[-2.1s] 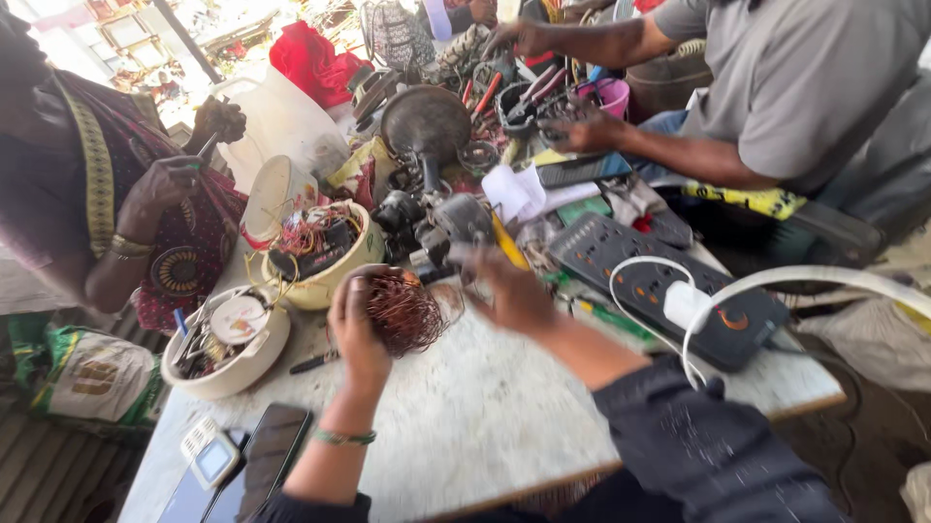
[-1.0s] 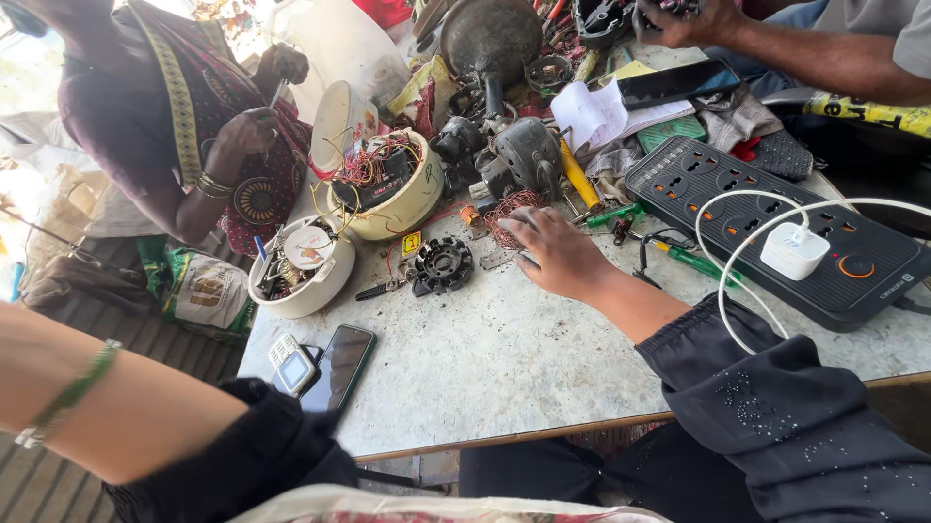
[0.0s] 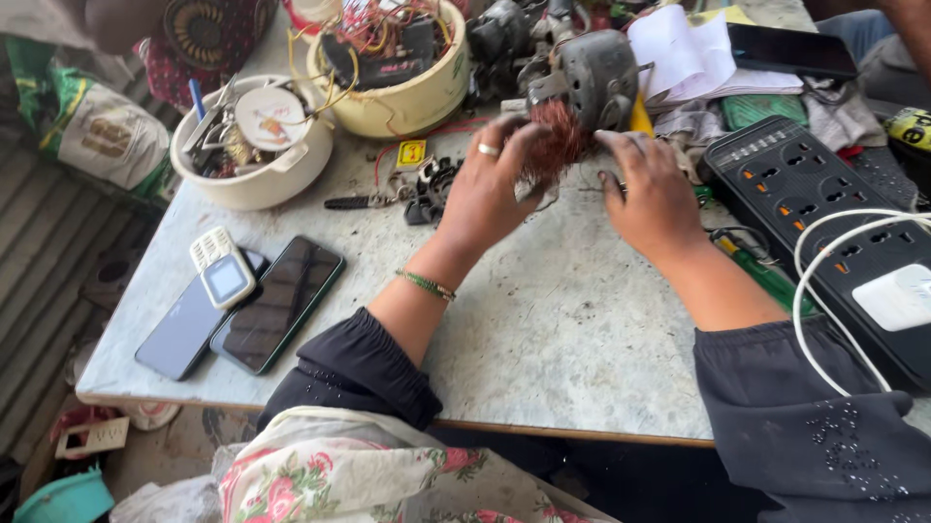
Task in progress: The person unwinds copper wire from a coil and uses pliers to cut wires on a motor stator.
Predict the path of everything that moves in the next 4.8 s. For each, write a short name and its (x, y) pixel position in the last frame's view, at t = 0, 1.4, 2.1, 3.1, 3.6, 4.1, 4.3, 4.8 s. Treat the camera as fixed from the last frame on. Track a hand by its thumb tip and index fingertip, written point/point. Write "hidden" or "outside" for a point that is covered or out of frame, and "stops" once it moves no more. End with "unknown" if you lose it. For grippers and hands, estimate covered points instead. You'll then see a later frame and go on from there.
tangled copper wire bundle: (551, 139) (458, 130) stops
bare black stator core: (435, 187) (435, 187) (435, 187) (435, 187) (435, 187) (435, 187) (471, 170) (469, 180)
left hand: (542, 194)/(541, 129) (537, 199)/(538, 163) (538, 206)/(547, 161) (527, 197)/(531, 153) (526, 199)/(526, 160) (517, 203)/(520, 162) (481, 159)/(475, 132) (501, 235)/(463, 148)
right hand: (605, 178)/(602, 134) (632, 202)/(635, 189) (628, 185)/(632, 177) (575, 211)/(555, 194) (575, 230)/(550, 206) (573, 222)/(567, 190) (576, 222)/(564, 192) (558, 228)/(538, 205)

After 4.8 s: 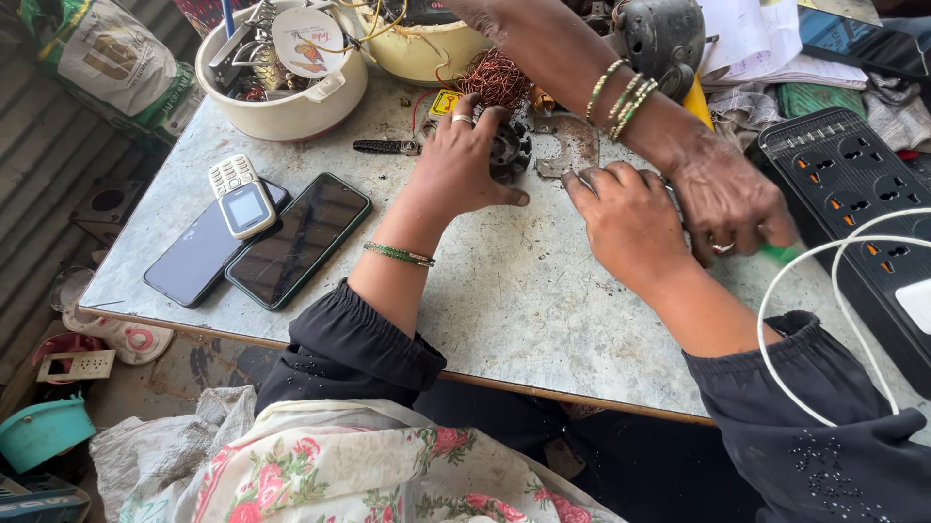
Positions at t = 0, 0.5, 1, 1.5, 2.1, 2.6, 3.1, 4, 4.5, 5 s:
bare black stator core: (500, 145) (501, 147) (593, 162) (617, 148) (610, 150) (607, 153) (599, 155) (598, 165) (584, 179) (584, 174)
left hand: (529, 208)/(501, 108) (506, 194)/(486, 89) (567, 151)/(557, 141) (583, 189)/(582, 162) (573, 171)/(574, 159) (567, 153)/(567, 173) (561, 152)/(564, 175) (573, 184)/(571, 161) (567, 195)/(552, 164) (565, 190)/(552, 166)
right hand: (592, 208)/(573, 181) (595, 198)/(582, 170) (585, 197)/(604, 147) (658, 151)/(651, 146) (645, 161)/(642, 140) (671, 148)/(649, 172) (684, 145)/(645, 155) (648, 157)/(640, 149) (626, 188)/(647, 137) (604, 202)/(608, 166)

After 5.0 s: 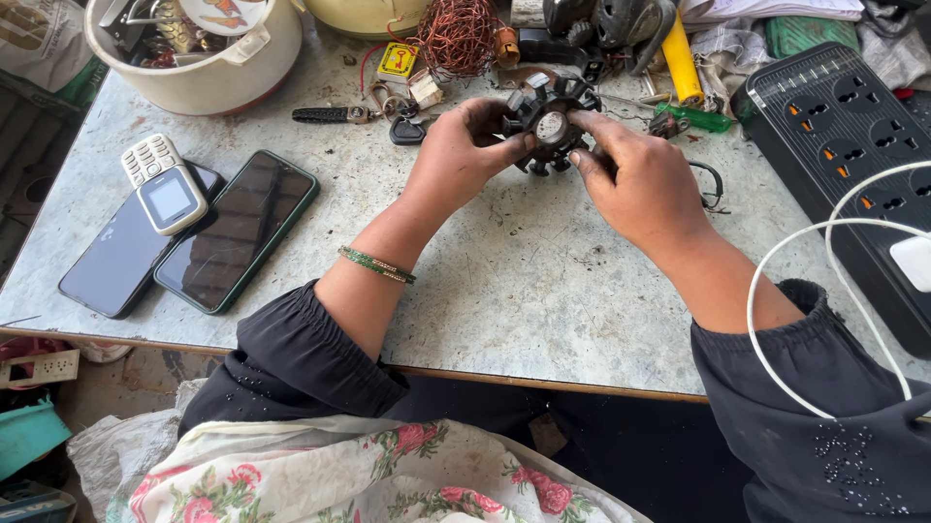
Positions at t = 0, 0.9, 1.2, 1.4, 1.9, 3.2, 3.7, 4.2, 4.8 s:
bare black stator core: (551, 125) (554, 123) (579, 107) (593, 116) (578, 104) (708, 101) (818, 30) hidden hidden
left hand: (532, 145)/(517, 118) (542, 148)/(520, 113) (529, 151)/(531, 96) (538, 160)/(568, 127) (539, 144)/(538, 77) (441, 60)/(448, 36) (542, 166)/(535, 130) (521, 115)/(516, 78) (487, 84)/(486, 56)
right hand: (576, 155)/(578, 114) (590, 138)/(589, 127) (607, 133)/(631, 81) (607, 132)/(634, 48) (580, 156)/(593, 105) (676, 133)/(661, 129) (858, 48)/(812, 79) (774, 75)/(738, 73) (555, 300)/(540, 175)

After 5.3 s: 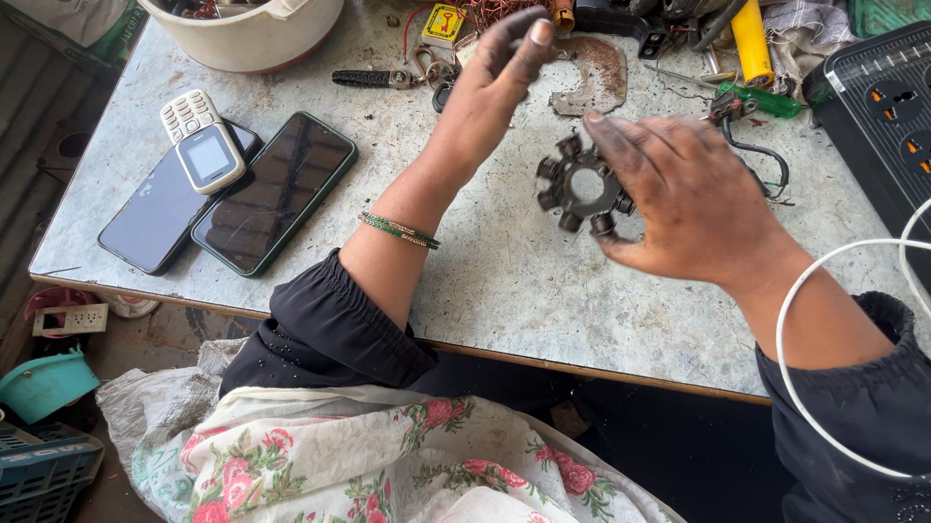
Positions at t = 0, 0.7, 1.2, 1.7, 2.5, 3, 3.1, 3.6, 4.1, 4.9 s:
copper-wound motor stator: (586, 185) (648, 112) (654, 102) (661, 96) (628, 112) (608, 108) (592, 105) (586, 132) (549, 100) (525, 93)
left hand: (538, 39)/(543, 5) (607, 127)/(623, 98) (603, 114)/(611, 80) (586, 75)/(613, 69) (614, 142)/(615, 94) (596, 149)/(598, 91) (585, 142)/(583, 87) (576, 162)/(572, 113) (541, 113)/(535, 88) (508, 92)/(512, 88)
right hand: (597, 250)/(598, 125) (633, 165)/(738, 41) (633, 158)/(752, 33) (635, 167)/(777, 19) (619, 198)/(739, 28) (655, 147)/(689, 60) (698, 114)/(748, 41) (634, 166)/(641, 77) (839, 65)/outside (571, 236)/(586, 122)

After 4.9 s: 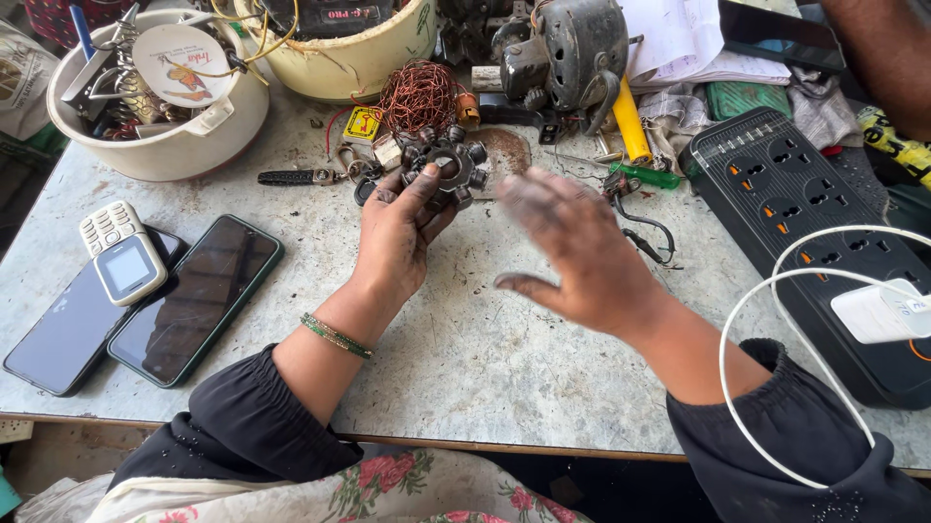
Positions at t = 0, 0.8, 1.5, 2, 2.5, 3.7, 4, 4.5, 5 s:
copper-wound motor stator: (442, 169) (467, 174) (516, 190) (519, 195) (519, 197) (511, 203) (512, 203) (508, 217) (498, 226)
left hand: (427, 167)/(433, 161) (458, 177)/(452, 168) (493, 196)/(497, 168) (497, 199)/(509, 172) (498, 202)/(510, 177) (489, 192)/(506, 184) (491, 196)/(501, 182) (496, 199)/(504, 191) (503, 204)/(503, 205)
right hand: (497, 296)/(496, 195) (646, 163)/(540, 157) (569, 205)/(562, 163) (575, 204)/(564, 170) (574, 204)/(565, 172) (563, 211)/(554, 173) (564, 211)/(557, 173) (560, 213)/(553, 176) (555, 219)/(547, 178)

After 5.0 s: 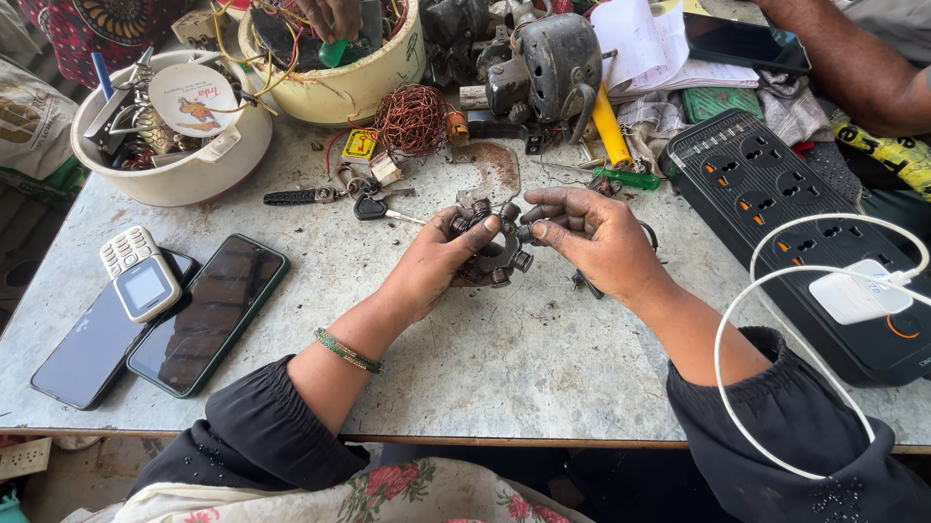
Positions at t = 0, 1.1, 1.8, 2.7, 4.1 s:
copper-wound motor stator: (487, 243) (471, 222) (474, 222) (469, 213) (476, 253)
red-handled cutting pliers: hidden hidden hidden (686, 38) (560, 158)
left hand: (489, 222)/(492, 223) (463, 200)/(466, 199) (470, 204)/(471, 200) (467, 193)/(474, 186) (477, 203)/(480, 168)
right hand: (538, 233)/(529, 196) (628, 147)/(639, 108) (619, 156)/(636, 109) (660, 108)/(704, 47) (594, 185)/(574, 197)

